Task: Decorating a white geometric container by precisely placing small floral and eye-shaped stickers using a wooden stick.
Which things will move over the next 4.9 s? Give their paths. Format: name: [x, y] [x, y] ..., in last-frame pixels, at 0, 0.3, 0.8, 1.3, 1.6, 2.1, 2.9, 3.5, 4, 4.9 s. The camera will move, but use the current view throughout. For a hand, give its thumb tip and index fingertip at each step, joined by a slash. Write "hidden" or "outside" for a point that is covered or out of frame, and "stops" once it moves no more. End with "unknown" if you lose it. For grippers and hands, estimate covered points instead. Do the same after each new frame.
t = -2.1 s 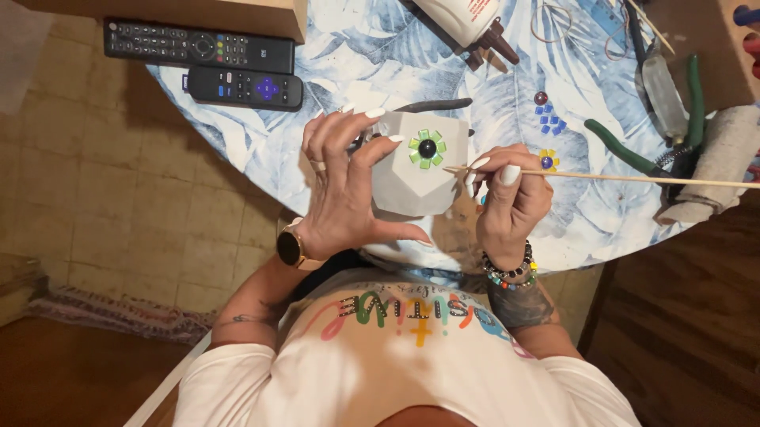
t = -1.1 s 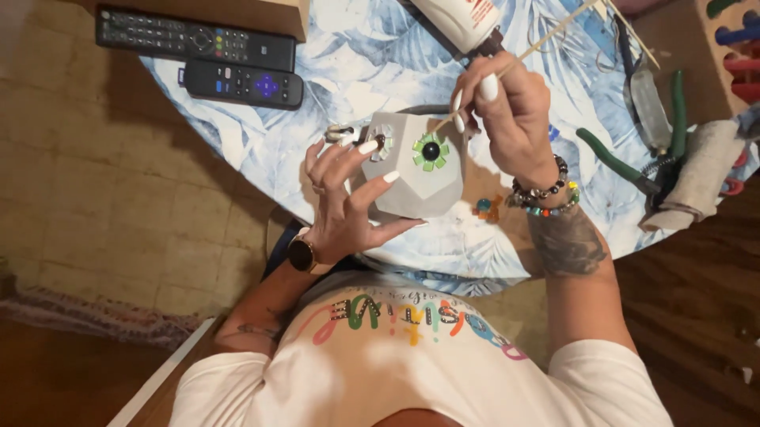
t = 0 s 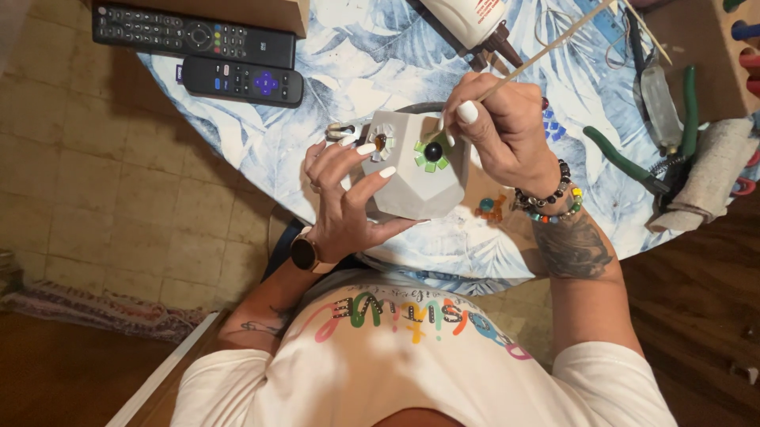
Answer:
long thin wooden stick: [531, 59] [530, 64] [528, 66] [586, 72] [615, 92] [610, 105] [607, 115] [604, 114] [601, 125] [591, 177]
right hand: [468, 104]/[448, 119] [469, 107]/[449, 119] [467, 106]/[447, 120] [510, 109]/[484, 113] [503, 131]/[474, 143] [523, 124]/[489, 135] [519, 130]/[489, 137] [520, 131]/[487, 141] [526, 141]/[490, 146] [492, 171]/[466, 171]

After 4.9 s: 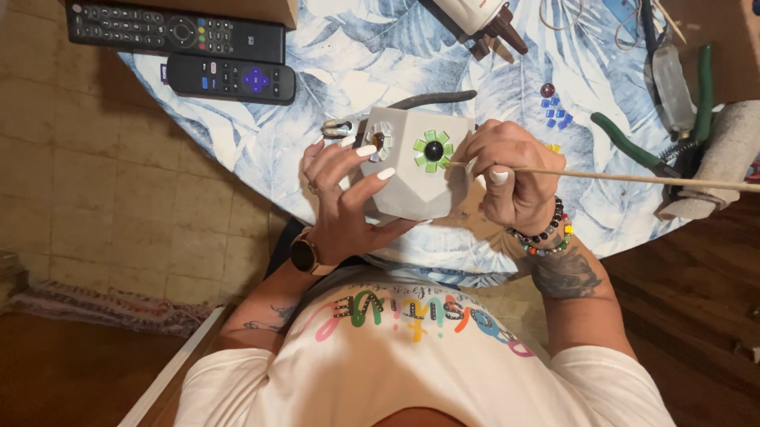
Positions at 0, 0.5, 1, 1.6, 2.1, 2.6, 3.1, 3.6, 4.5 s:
white geometric container with flower decorations: [416, 164] [417, 165] [423, 177] [422, 192] [424, 193] [422, 194] [426, 194] [419, 195] [432, 202]
long thin wooden stick: [606, 177] [624, 147] [620, 121] [620, 175] [622, 183] [616, 187] [622, 180] [531, 190] [513, 282]
left hand: [422, 219]/[385, 174] [428, 224]/[370, 161] [432, 225]/[402, 143] [428, 237]/[400, 171] [431, 235]/[400, 170] [432, 236]/[400, 168] [433, 238]/[400, 171] [425, 233]/[389, 166] [422, 267]/[367, 185]
right hand: [500, 172]/[472, 170] [561, 148]/[521, 149] [540, 139]/[514, 147] [531, 181]/[493, 176] [522, 183]/[486, 175] [518, 186]/[482, 178] [538, 177]/[501, 173] [511, 191]/[516, 164] [441, 252]/[507, 174]

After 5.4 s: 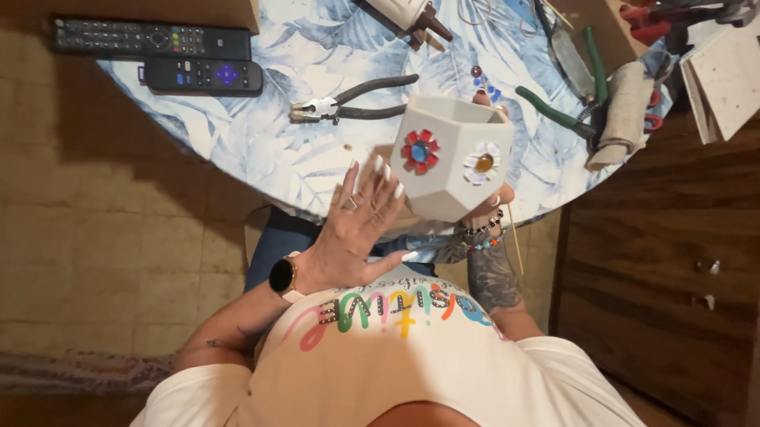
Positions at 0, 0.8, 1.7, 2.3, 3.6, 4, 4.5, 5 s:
white geometric container with flower decorations: [451, 158] [453, 145] [482, 162] [444, 180] [369, 160] stops
long thin wooden stick: [512, 219] [507, 207] [513, 228] [508, 220] [509, 79] [496, 81] [491, 86] [492, 88]
left hand: [411, 257]/[404, 191] [415, 239]/[415, 183] [436, 243]/[464, 215] [434, 228]/[394, 133] [374, 195]/[345, 119] [377, 197]/[342, 117] stops
right hand: [483, 199]/[500, 106] [482, 187]/[502, 90] [500, 176]/[511, 126] [522, 144]/[526, 80] [436, 111]/[416, 127] [427, 109]/[409, 127] stops

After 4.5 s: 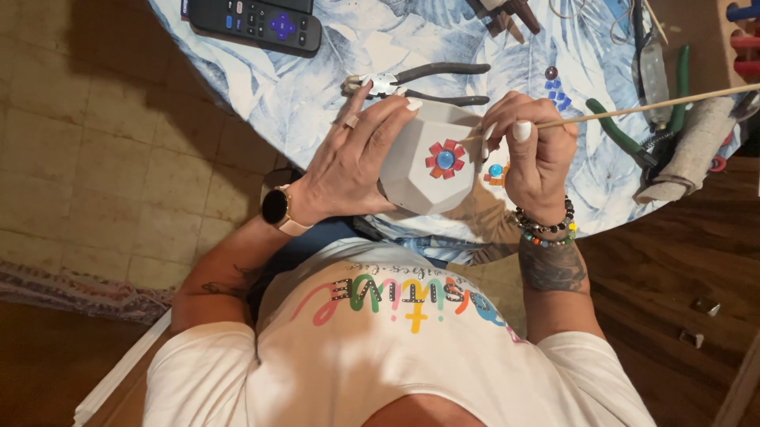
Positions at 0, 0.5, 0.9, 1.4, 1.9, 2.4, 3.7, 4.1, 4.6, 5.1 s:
long thin wooden stick: [612, 114] [611, 116] [607, 115] [609, 115] [611, 118] [610, 112] [620, 144] [593, 207] [510, 232] [508, 225]
left hand: [429, 200]/[418, 108] [430, 199]/[418, 109] [427, 198]/[415, 110] [428, 200]/[416, 110] [433, 199]/[412, 112] [435, 201]/[413, 112] [427, 199]/[405, 110] [409, 193]/[389, 98] [396, 187]/[391, 98] [414, 205]/[395, 96]
right hand: [526, 122]/[493, 131] [525, 123]/[493, 134] [523, 125]/[490, 137] [521, 125]/[489, 134] [520, 125]/[493, 134] [526, 121]/[498, 128] [548, 113]/[514, 103] [543, 128]/[539, 107] [439, 220]/[490, 119] [435, 211]/[488, 117]

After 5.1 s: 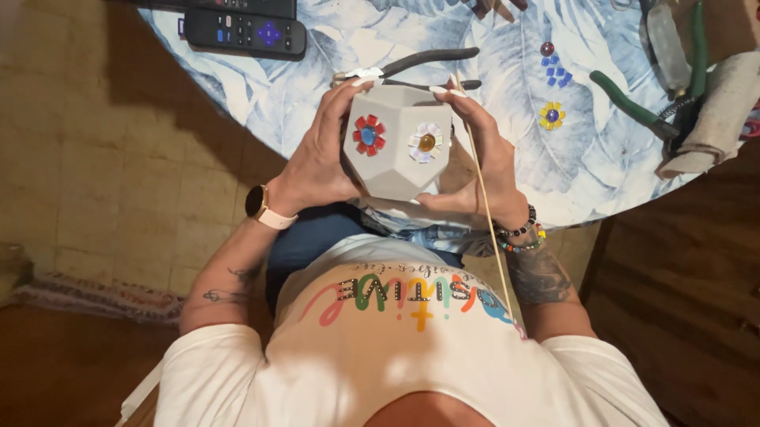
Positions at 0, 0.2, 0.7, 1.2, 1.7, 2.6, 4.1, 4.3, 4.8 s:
white geometric container with flower decorations: [398, 141] [408, 144] [419, 152] [422, 136] [418, 141] [423, 129] [429, 91] [427, 95] [422, 98]
long thin wooden stick: [487, 204] [492, 204] [497, 213] [479, 204] [467, 199] [531, 222] [581, 191] [579, 195] [577, 211]
left hand: [397, 192]/[362, 85] [404, 189]/[371, 83] [416, 193]/[365, 93] [437, 176]/[422, 124] [423, 190]/[402, 120] [425, 182]/[396, 129] [424, 139]/[397, 102] [422, 144]/[393, 104] [417, 153]/[393, 109]
right hand: [414, 195]/[455, 96] [416, 200]/[469, 101] [423, 216]/[483, 116] [412, 200]/[455, 101] [409, 202]/[429, 98] [486, 177]/[484, 165] [476, 133]/[465, 126] [473, 135]/[461, 128] [465, 140]/[456, 133]

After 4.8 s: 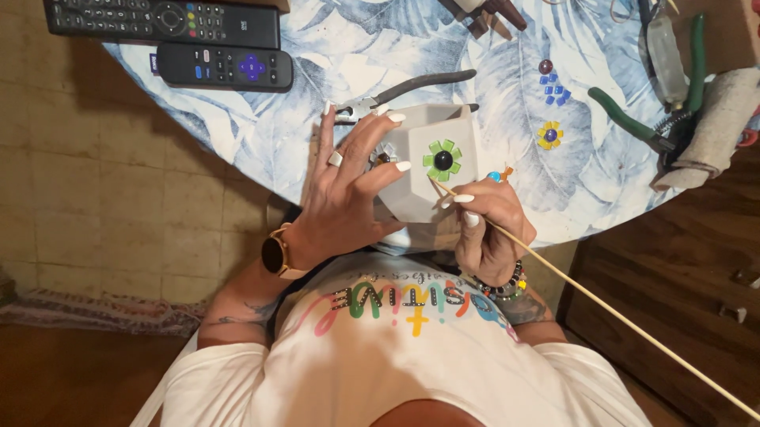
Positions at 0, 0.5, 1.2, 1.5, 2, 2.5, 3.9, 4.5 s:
long thin wooden stick: [591, 297] [598, 265] [602, 269] [600, 270] [602, 281] [596, 274] [595, 278] [590, 275]
left hand: [423, 221]/[395, 173] [421, 218]/[400, 177] [419, 203]/[404, 181] [419, 204]/[403, 181] [420, 209]/[393, 173] [410, 232]/[388, 177] [421, 218]/[391, 175] [404, 239]/[390, 175]
right hand: [473, 211]/[463, 200] [496, 213]/[472, 203] [495, 206]/[481, 199] [492, 205]/[477, 199] [503, 223]/[477, 207] [490, 218]/[469, 211] [490, 219]/[472, 208] [485, 223]/[465, 212]

